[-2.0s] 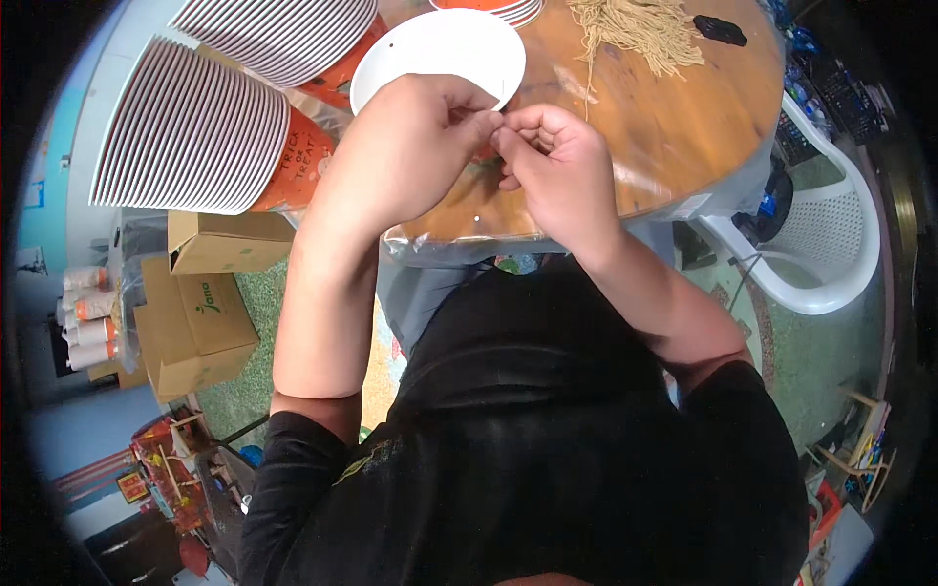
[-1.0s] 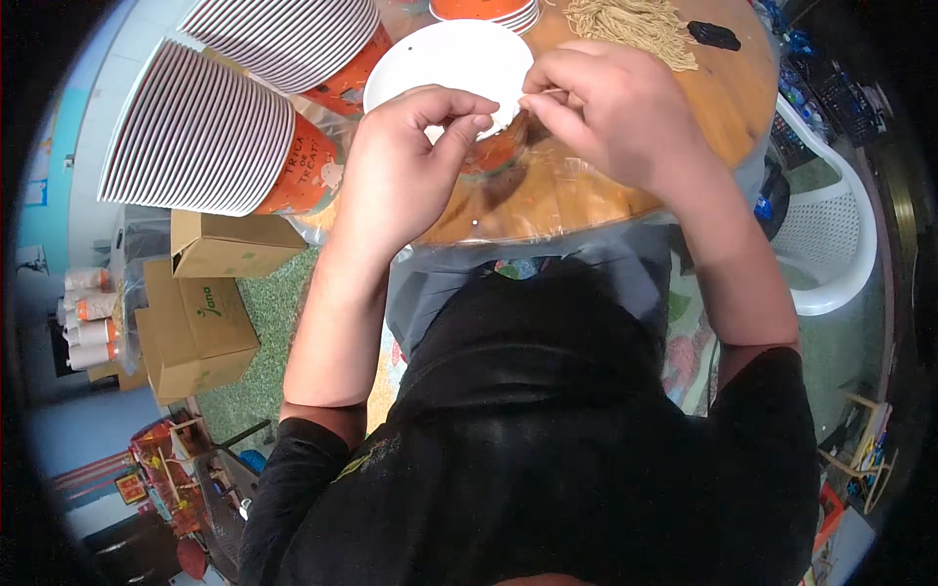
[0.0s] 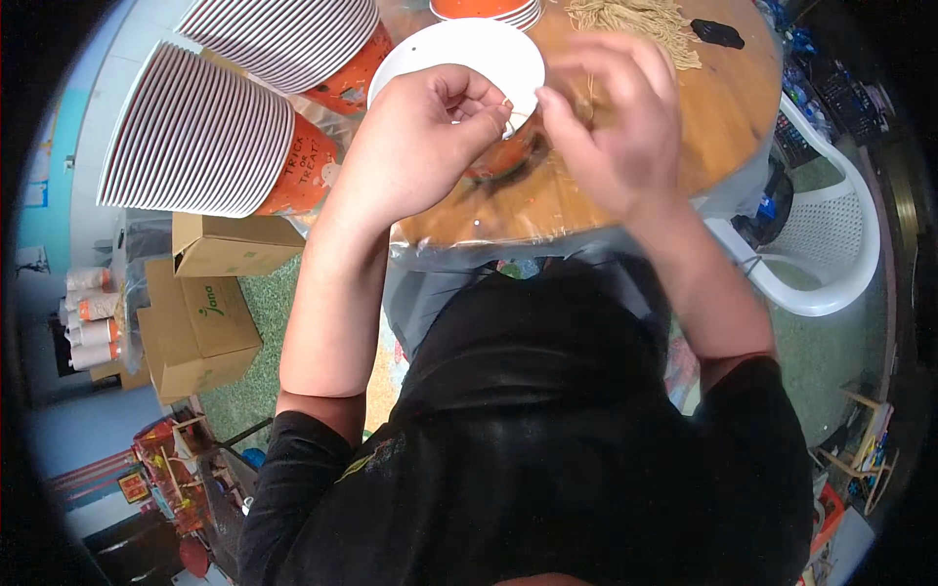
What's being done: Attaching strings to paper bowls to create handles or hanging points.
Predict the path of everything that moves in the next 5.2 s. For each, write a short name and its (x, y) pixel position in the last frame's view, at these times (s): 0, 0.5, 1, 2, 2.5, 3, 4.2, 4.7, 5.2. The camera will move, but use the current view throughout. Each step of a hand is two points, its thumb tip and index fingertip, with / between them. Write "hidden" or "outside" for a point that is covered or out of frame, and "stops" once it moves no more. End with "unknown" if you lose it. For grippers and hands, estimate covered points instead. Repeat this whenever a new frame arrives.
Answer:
tan twine string: (516, 117) (511, 106) (515, 109) (516, 110) (519, 112) (506, 136) (518, 95) stops
left hand: (502, 111)/(496, 115) (500, 108)/(494, 112) (507, 111)/(502, 99) (510, 122)/(508, 113) (491, 145)/(497, 138) (522, 104)/(503, 101) (496, 82)/(509, 63) (504, 100)/(511, 91) (512, 88)/(513, 92)
right hand: (540, 87)/(552, 75) (515, 134)/(522, 111) (522, 118)/(527, 115) (533, 109)/(526, 99) (538, 86)/(535, 81) (528, 95)/(517, 85) (520, 113)/(518, 116) (520, 106)/(517, 108) (515, 106)/(514, 90)

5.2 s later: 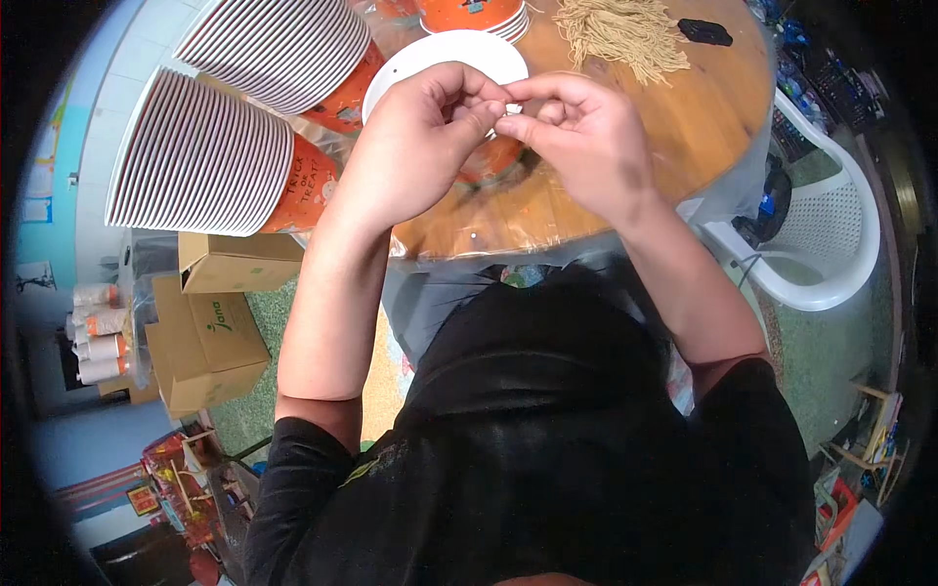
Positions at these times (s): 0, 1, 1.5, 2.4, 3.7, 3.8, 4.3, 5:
orange Halloween paper bowl with white inside: (447, 73) (450, 85) (450, 87) (447, 85) (450, 85) (452, 83) (466, 82) (447, 116)
tan twine string: (507, 114) (503, 118) (499, 118) (505, 116) (522, 164) (523, 165) (521, 177) (557, 87)
left hand: (501, 103)/(502, 106) (491, 110)/(487, 91) (493, 105)/(484, 98) (494, 104)/(487, 97) (498, 117)/(488, 114) (498, 121)/(489, 115) (512, 157)/(506, 141) (382, 163)/(374, 162)
right hand: (505, 121)/(504, 104) (514, 114)/(503, 108) (513, 112)/(514, 104) (517, 110)/(526, 99) (556, 198)/(566, 206) (556, 202)/(571, 207) (536, 206)/(564, 204) (648, 73)/(649, 62)

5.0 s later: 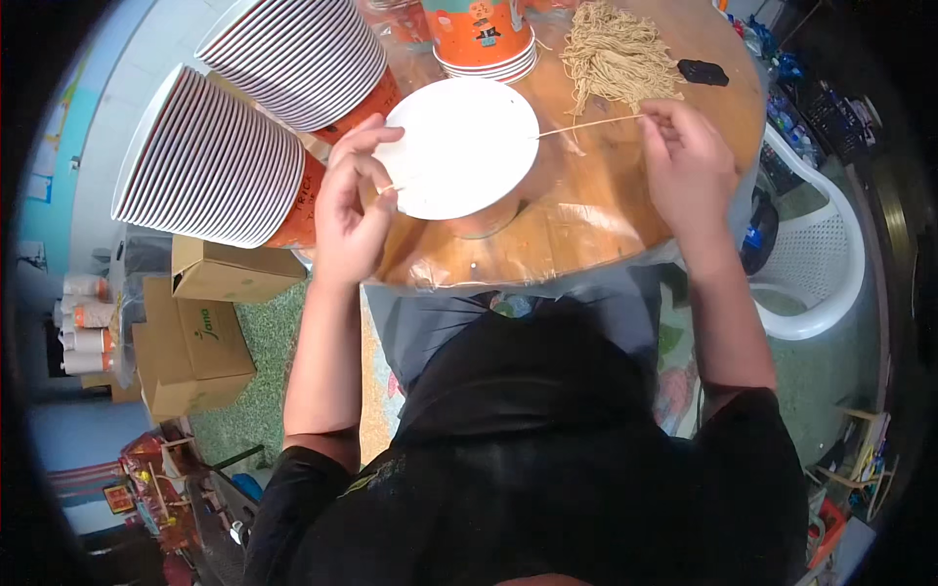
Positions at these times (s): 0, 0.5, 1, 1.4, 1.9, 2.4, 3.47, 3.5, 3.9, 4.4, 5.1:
orange Halloween paper bowl with white inside: (459, 149) (451, 142) (434, 141) stops
tan twine string: (564, 129) (551, 132) (507, 152) (506, 151) (452, 192) (492, 167) (511, 151) (510, 151) (511, 152) (516, 151) (490, 155)
left hand: (392, 189)/(385, 188) (449, 217)/(457, 200) (503, 256)/(469, 204) (495, 245)/(496, 226) (468, 279)/(483, 243) (499, 204)/(481, 178) (479, 175)/(485, 174) (478, 174)/(484, 174) (477, 177)/(486, 174) (484, 178)/(484, 184) (482, 155)/(476, 149)
right hand: (649, 118)/(649, 107) (613, 132)/(601, 134) (582, 157)/(552, 163) (548, 189)/(532, 183) (488, 267)/(477, 231) (563, 148)/(566, 145) (501, 203)/(509, 200) (501, 202)/(508, 199) (494, 200)/(502, 194) (497, 194)/(504, 186) (511, 151)/(510, 151)

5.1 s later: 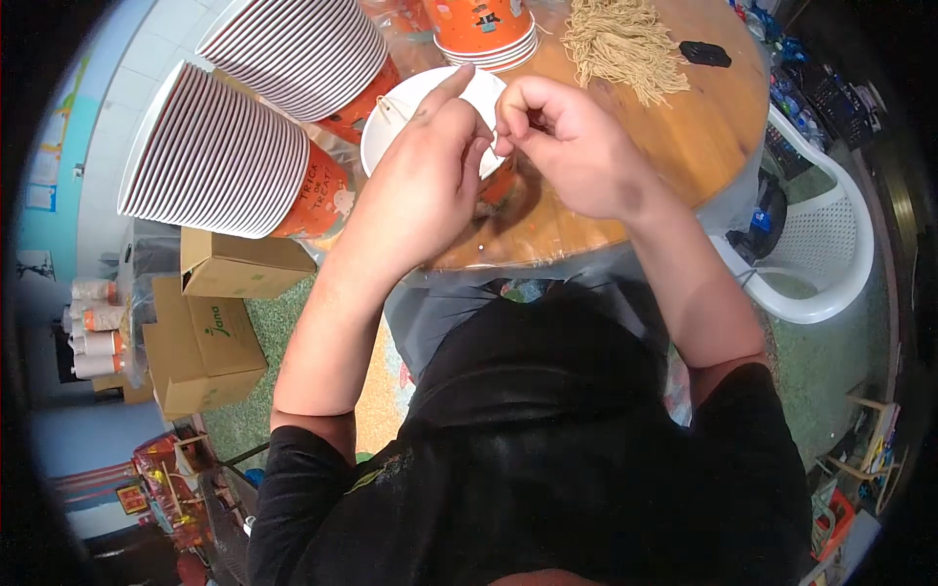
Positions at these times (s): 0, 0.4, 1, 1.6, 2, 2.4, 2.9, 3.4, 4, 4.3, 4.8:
tan twine string: (492, 135) (497, 145) (498, 149) (502, 155) (510, 149) (507, 151) (509, 176) (487, 139) (508, 132) (512, 125) (512, 146)
left hand: (484, 135)/(478, 130) (489, 140)/(480, 140) (494, 149)/(482, 108) (498, 161)/(497, 150) (498, 144)/(499, 146) (498, 150)/(502, 144) (491, 140)/(487, 111) (471, 131)/(473, 98) (510, 123)/(503, 104) (502, 151)/(509, 107) (515, 157)/(512, 130)
right hand: (514, 131)/(512, 130) (518, 132)/(528, 118) (506, 145)/(522, 131) (519, 157)/(527, 140) (524, 162)/(534, 153) (513, 167)/(520, 159) (525, 191)/(522, 192) (517, 137)/(511, 131) (505, 153)/(495, 149) (522, 143)/(510, 143) (526, 158)/(525, 159)

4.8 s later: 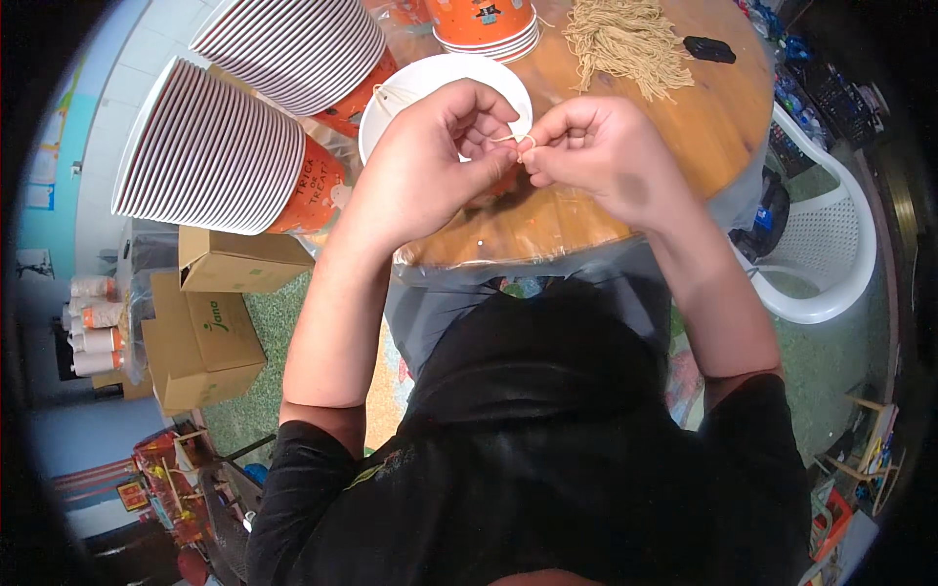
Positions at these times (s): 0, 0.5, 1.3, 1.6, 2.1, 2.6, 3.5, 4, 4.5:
orange Halloween paper bowl with white inside: (446, 114) (437, 116) (436, 112) (437, 117) (505, 137) (512, 18) outside outside outside
tan twine string: (513, 139) (511, 149) (504, 178) (500, 184) (427, 183) hidden hidden hidden hidden
left hand: (515, 151)/(513, 122) (506, 125)/(516, 119) (489, 135)/(472, 146) (483, 163)/(483, 155) (467, 210)/(433, 199) (484, 165)/(440, 115) (486, 172)/(474, 154) (495, 172)/(483, 157) (493, 173)/(482, 160)
right hand: (528, 152)/(527, 152) (530, 157)/(533, 143) (518, 195)/(529, 193) (529, 183)/(535, 172) (539, 225)/(597, 93) (547, 71)/outside outside outside outside

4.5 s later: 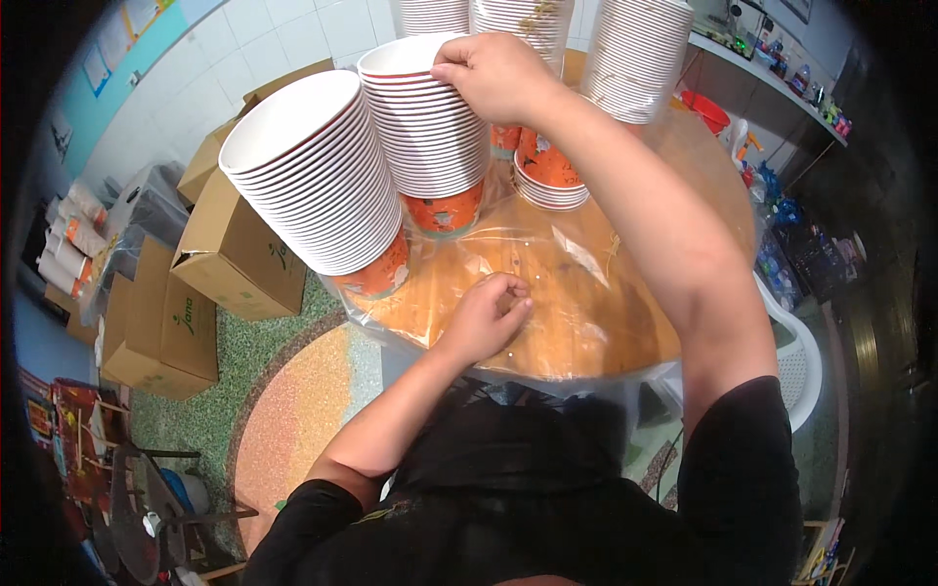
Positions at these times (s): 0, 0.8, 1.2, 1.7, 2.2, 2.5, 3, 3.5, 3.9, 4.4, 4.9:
orange Halloween paper bowl with white inside: (418, 59) (577, 92) (546, 266) (519, 259) (521, 260) (513, 253) (533, 264) (539, 265) (539, 265) (539, 265) (541, 251)
tan twine string: hidden hidden hidden (608, 262) (601, 268) (610, 261) (612, 256) (613, 308) (608, 307) (609, 310) (612, 302)
left hand: (530, 302)/(523, 288) (525, 294)/(521, 285) (542, 340)/(534, 311) (469, 303)/(486, 294) (509, 322)/(529, 304) (478, 307)/(496, 280) (479, 298)/(500, 276) (550, 366)/(573, 340) (533, 365)/(537, 356) (544, 364)/(546, 355) (547, 296)/(553, 287)
right hand: (437, 69)/(438, 68) (651, 132)/(658, 127) (569, 323)/(571, 314) (624, 263)/(622, 256) (612, 274)/(611, 271) (619, 259)/(616, 252) (595, 297)/(597, 291) (561, 357)/(555, 357) (544, 368)/(545, 365) (551, 371)/(557, 371) (565, 326)/(572, 324)

